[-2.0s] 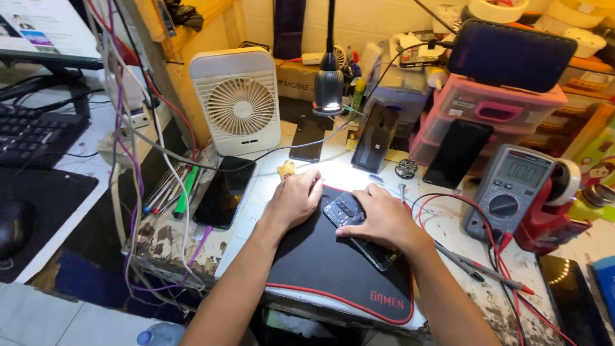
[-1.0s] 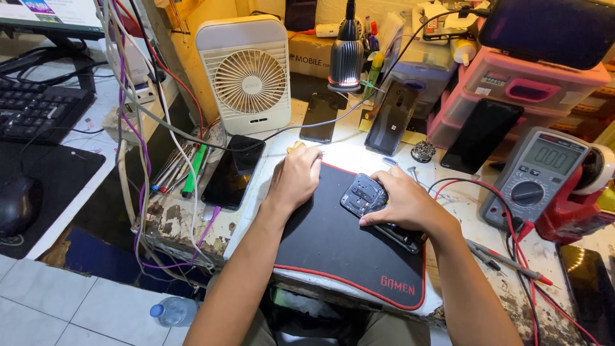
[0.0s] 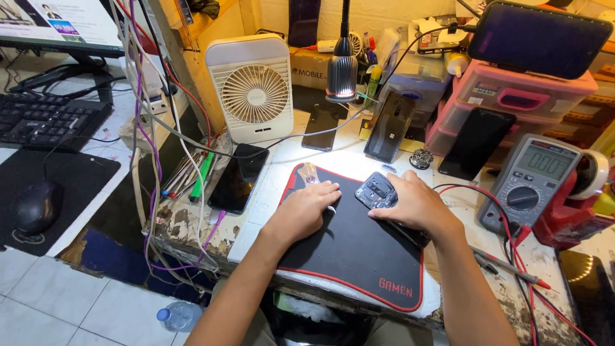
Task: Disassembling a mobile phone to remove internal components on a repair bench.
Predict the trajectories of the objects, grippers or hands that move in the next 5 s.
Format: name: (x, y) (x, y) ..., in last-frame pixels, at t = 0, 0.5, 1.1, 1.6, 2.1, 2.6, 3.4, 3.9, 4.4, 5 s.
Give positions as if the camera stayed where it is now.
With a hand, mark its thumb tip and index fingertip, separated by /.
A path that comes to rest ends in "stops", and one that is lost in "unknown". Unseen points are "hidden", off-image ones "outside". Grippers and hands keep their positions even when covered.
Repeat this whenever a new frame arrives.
opened phone with orange flex cable: (390, 207) (394, 207) (396, 208) (394, 208) (392, 218) (399, 216) stops
flat metal pry tool with yellow tape: (308, 175) (288, 167) stops
left hand: (317, 202)/(340, 195) (311, 186)/(335, 175) (332, 204)/(356, 187) (319, 201)/(342, 184) (295, 221)/(312, 193) (286, 218)/(308, 194) (285, 199)/(301, 185) (279, 197)/(296, 176) (289, 296)/(306, 309) outside
right hand: (367, 214)/(389, 178) (371, 209)/(395, 179) (371, 208)/(395, 180) (369, 209)/(393, 180) (370, 182)/(366, 165) (327, 241)/(332, 209) (318, 226)/(318, 197) (315, 239)/(311, 208) (325, 228)/(321, 203) (302, 252)/(292, 220)

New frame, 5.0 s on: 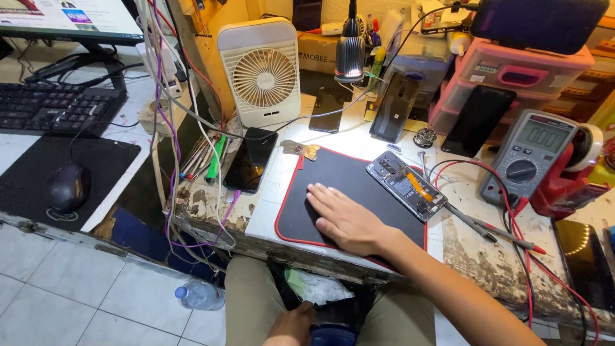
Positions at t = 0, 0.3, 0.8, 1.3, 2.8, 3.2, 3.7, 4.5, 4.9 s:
left hand: (303, 333)/(310, 320) (308, 331)/(310, 327) (302, 334)/(302, 335) (300, 334)/(305, 333) (315, 332)/(307, 335) (305, 331)/(308, 325) (309, 329)/(305, 326) (313, 332)/(309, 324) (308, 331)/(311, 326)
right hand: (317, 222)/(306, 195) (310, 322)/(285, 271) (315, 218)/(308, 190) (310, 307)/(306, 296) (315, 302)/(302, 276) (297, 279)/(276, 276) (292, 316)/(308, 315) (314, 314)/(322, 314) (361, 240)/(379, 211)

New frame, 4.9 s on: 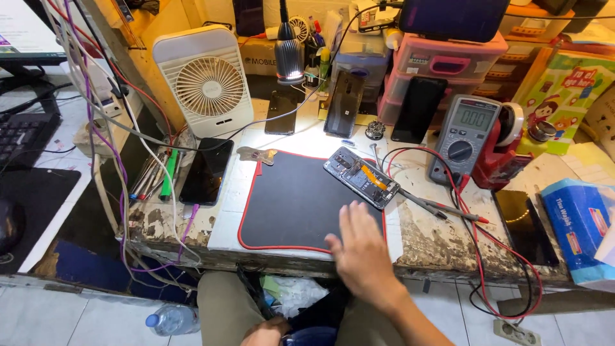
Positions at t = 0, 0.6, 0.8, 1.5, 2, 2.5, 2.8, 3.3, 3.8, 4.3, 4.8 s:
opened phone with orange flex cable: (360, 178) (360, 178) (360, 178) (356, 172) (338, 140) (326, 145) (326, 148) (321, 163) (304, 165) (297, 152) (314, 192)
left hand: (291, 337)/(294, 331) (290, 338)/(294, 329) (291, 338)/(297, 324) (278, 265)/(287, 249) (311, 146)/(311, 145) (323, 143)/(324, 131) (323, 145)/(324, 131) (323, 149)/(327, 145) (312, 149)/(315, 147) (304, 138)/(305, 132) (324, 176)/(316, 175)
right hand: (328, 238)/(342, 208) (279, 332)/(273, 331) (302, 277)/(287, 269) (347, 196)/(371, 165) (336, 138)/(341, 138) (325, 135)/(327, 138) (323, 146)/(325, 138) (318, 154)/(317, 148) (358, 147)/(350, 143) (364, 144)/(365, 134) (351, 116)/(365, 102)

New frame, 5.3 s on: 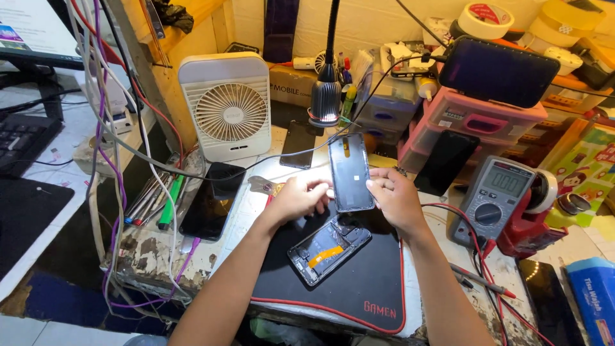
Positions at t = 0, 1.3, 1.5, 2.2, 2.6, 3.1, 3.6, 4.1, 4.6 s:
phone back cover with camera cutout: (351, 173) (324, 175) (324, 173) (326, 168) stops
left hand: (328, 186)/(332, 199) (328, 192)/(320, 187) (326, 192)/(320, 188) (327, 187)/(321, 180) (330, 185)/(326, 178) (327, 187)/(321, 181) (323, 189)/(314, 181) (325, 187)/(319, 182) (327, 186)/(321, 179)
right hand: (368, 183)/(369, 174) (331, 207)/(329, 208) (329, 206)/(332, 209) (337, 200)/(339, 202) (360, 186)/(358, 185) (336, 200)/(332, 199) (331, 201)/(334, 205) (337, 197)/(342, 198) (343, 196)/(345, 195)

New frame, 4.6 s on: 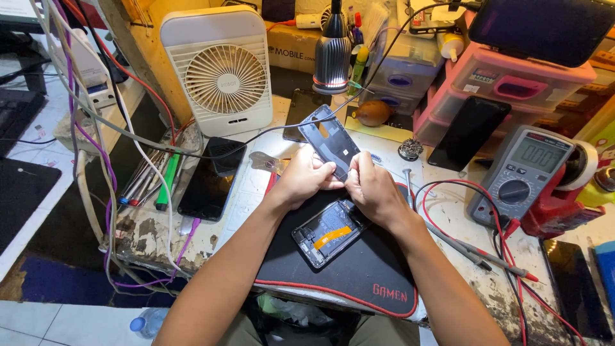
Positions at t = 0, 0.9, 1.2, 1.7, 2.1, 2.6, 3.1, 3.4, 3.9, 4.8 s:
phone back cover with camera cutout: (332, 144) (327, 140) (329, 138) (327, 136) (331, 142) (321, 134) (322, 131) (322, 132) (324, 136) (331, 151)
left hand: (334, 164)/(328, 156) (329, 155)/(322, 150) (332, 158)/(322, 152) (332, 158)/(323, 151) (334, 162)/(327, 154) (322, 152)/(314, 147) (325, 149)/(315, 147) (325, 151)/(320, 143) (329, 148)/(327, 142) (320, 162)/(323, 162)
right hand: (352, 175)/(354, 174) (349, 171)/(341, 169) (342, 174)/(339, 171) (354, 161)/(349, 169) (354, 164)/(352, 173) (355, 170)/(348, 166) (298, 322)/(305, 322) (308, 315)/(286, 320) (343, 177)/(338, 171) (329, 189)/(327, 188)

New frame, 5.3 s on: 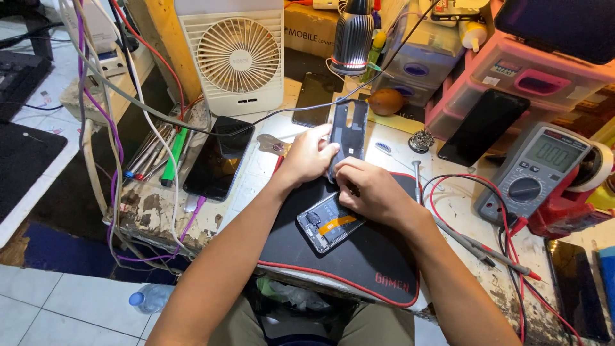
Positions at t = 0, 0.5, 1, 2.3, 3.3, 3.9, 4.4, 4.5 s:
left hand: (334, 147)/(332, 145) (334, 150)/(337, 151) (339, 157)/(342, 157) (340, 154)/(338, 149) (338, 159)/(343, 155) (335, 154)/(338, 151) stops
right hand: (339, 188)/(340, 186) (338, 175)/(333, 172) (331, 181)/(330, 177) (341, 176)/(337, 176) (343, 188)/(345, 187) (343, 179)/(335, 175) (336, 180)/(339, 178) (335, 180)/(339, 179)

